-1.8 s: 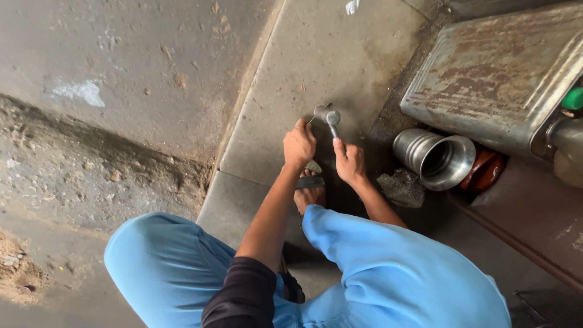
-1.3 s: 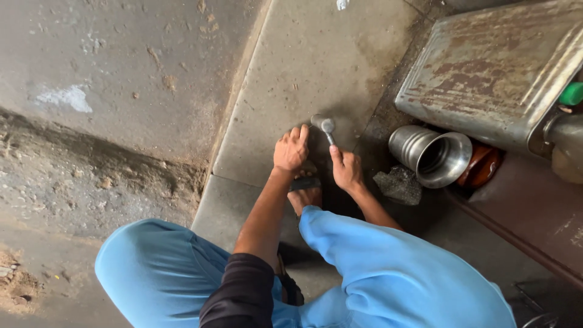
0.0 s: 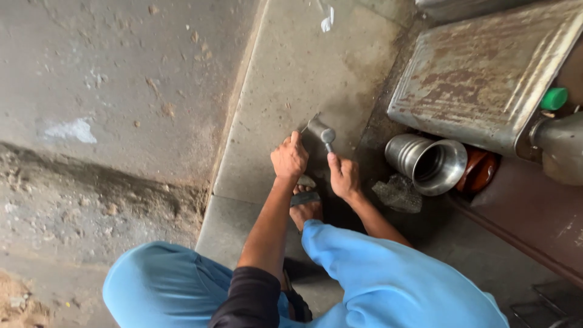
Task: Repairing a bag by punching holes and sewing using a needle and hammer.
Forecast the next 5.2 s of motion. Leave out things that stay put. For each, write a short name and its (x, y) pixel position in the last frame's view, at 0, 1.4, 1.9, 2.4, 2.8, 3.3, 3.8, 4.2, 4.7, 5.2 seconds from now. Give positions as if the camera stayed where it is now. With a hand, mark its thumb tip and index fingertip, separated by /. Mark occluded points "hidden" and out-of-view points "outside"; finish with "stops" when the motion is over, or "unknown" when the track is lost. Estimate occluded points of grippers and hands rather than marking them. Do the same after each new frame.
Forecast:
metal hammer: (329, 149) hidden (544, 327) outside outside outside outside outside outside outside

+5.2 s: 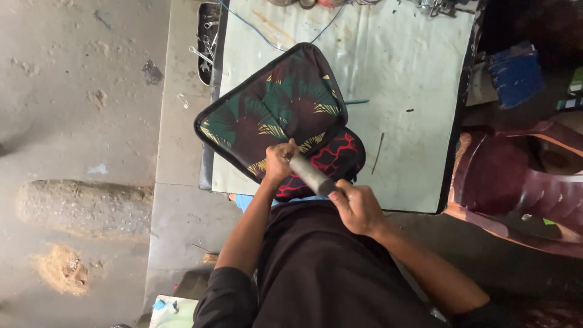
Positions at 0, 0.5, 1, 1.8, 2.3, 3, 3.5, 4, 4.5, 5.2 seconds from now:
metal hammer: (326, 187) (338, 208) (356, 185) (388, 158) (404, 152) (390, 149) (415, 134) stops
long metal needle: (378, 153) (378, 153) (378, 153) (378, 153) (378, 153) (378, 153) (394, 128) hidden hidden hidden
leaf-patterned bag with red and black flap: (281, 118) (281, 118) (281, 118) (281, 118) (286, 108) (271, 119) (296, 108) (286, 108) (282, 99) (293, 70)
left hand: (295, 140)/(287, 156) (295, 141)/(287, 158) (297, 144)/(291, 158) (278, 154)/(281, 143) (286, 155)/(292, 150) (365, 104)/(350, 88) (307, 185)/(305, 176) (303, 176)/(293, 174) (310, 210)/(312, 164) (258, 99)/(268, 74)
right hand: (328, 192)/(338, 198) (336, 196)/(340, 199) (355, 186)/(354, 192) (388, 161)/(384, 177) (403, 150)/(393, 162) (388, 147)/(388, 157) (377, 149)/(381, 151) (338, 172)/(345, 183) (353, 141)/(347, 130) (290, 112)/(298, 93)

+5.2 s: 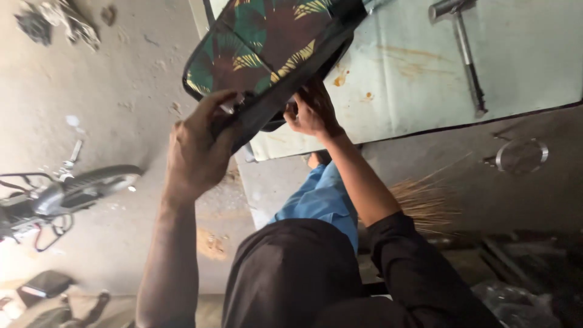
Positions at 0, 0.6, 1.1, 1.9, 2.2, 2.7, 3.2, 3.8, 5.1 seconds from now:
leaf-patterned bag with red and black flap: (273, 59) (293, 87) (307, 106) (297, 101) (287, 100) (281, 90) (275, 96) (267, 89) (281, 100)
left hand: (229, 126)/(230, 95) (301, 184)/(308, 158) (298, 153)/(258, 115) (296, 157)/(261, 115) (298, 156)/(260, 121) (289, 146)/(251, 114) (299, 155)/(245, 111) (295, 155)/(244, 111) (302, 147)/(289, 127)
right hand: (290, 102)/(291, 80) (285, 104)/(283, 80) (327, 142)/(323, 126) (321, 205)/(315, 198) (327, 234)/(321, 231) (273, 145)/(271, 135) (315, 119)/(315, 115) (284, 122)/(284, 113) (295, 137)/(295, 135)

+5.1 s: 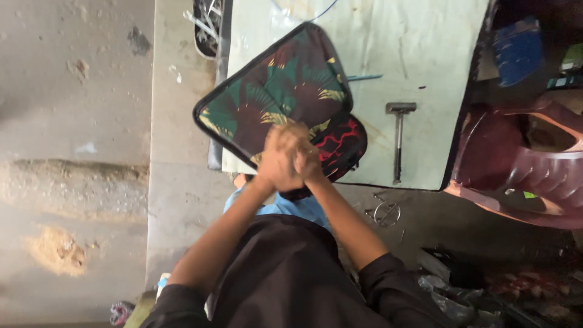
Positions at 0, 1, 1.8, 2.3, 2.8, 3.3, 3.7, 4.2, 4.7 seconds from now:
metal hammer: (399, 137) (402, 141) (351, 188) (366, 203) (395, 228) (361, 201) (382, 198) (411, 164) (419, 127)
long metal needle: hidden (303, 155) (300, 157) (297, 152) (298, 152) (299, 153) (299, 159) (234, 121) (345, 138)
left hand: (301, 156)/(301, 135) (316, 134)/(305, 152) (311, 147)/(301, 157) (311, 140)/(299, 152) (312, 139)/(300, 153) (312, 138)/(300, 153) (313, 146)/(303, 155) (231, 115)/(253, 135) (346, 153)/(340, 155)
right hand: (287, 145)/(287, 143) (401, 144)/(395, 164) (357, 193)/(357, 199) (350, 200)/(350, 203) (363, 209)/(360, 205) (349, 198)/(350, 197) (384, 204)/(378, 220) (409, 166)/(411, 178) (363, 152)/(361, 139)

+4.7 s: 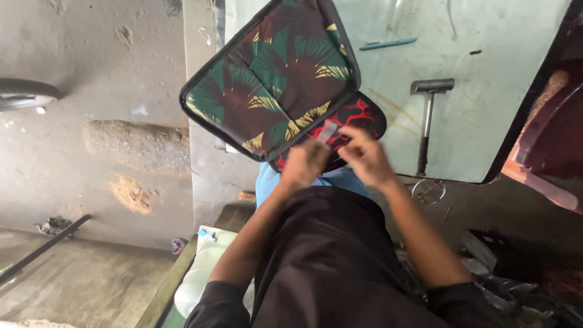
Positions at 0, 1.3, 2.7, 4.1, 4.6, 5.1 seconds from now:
leaf-patterned bag with red and black flap: (281, 87) (286, 92) (151, 28) hidden hidden hidden
teal pen: (388, 44) (420, 62) hidden hidden hidden hidden
long steel ring spanner: hidden hidden hidden (235, 26) (241, 16) outside
left hand: (326, 150)/(322, 151) (273, 138)/(252, 112) (134, 74)/(139, 31) (267, 21)/(259, 17) (237, 42)/(235, 41) (241, 4)/outside
right hand: (342, 150)/(343, 135) (429, 54)/(426, 61) (180, 34)/(182, 23) outside outside outside

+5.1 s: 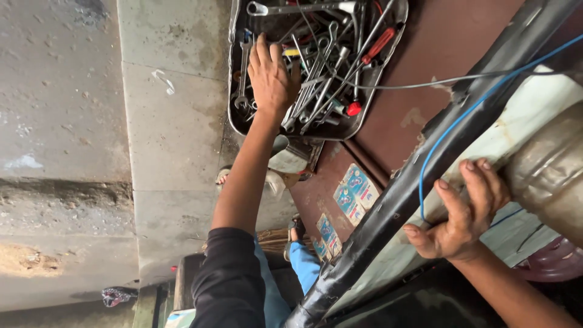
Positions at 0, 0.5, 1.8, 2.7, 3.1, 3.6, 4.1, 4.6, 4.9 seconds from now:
long steel ring spanner: (301, 8) (301, 8) hidden (287, 36) (293, 39) stops
red-handled screwdriver: (378, 46) (378, 46) (378, 46) (375, 30) (382, 20) stops
left hand: (295, 62)/(277, 44) (339, 45)/(346, 11) (311, 104)/(302, 66) (333, 56)/(330, 31) (333, 148)/(335, 134) (290, 113)/(282, 96) (293, 112)/(281, 98) (285, 101)/(272, 98) (321, 126)/(313, 116)
right hand: (411, 229)/(441, 180) (410, 230)/(437, 180) (404, 225)/(433, 175) (404, 220)/(435, 171) (403, 220)/(432, 170) (406, 219)/(436, 167) (405, 218)/(434, 166) (402, 216)/(432, 165) (401, 216)/(431, 166)

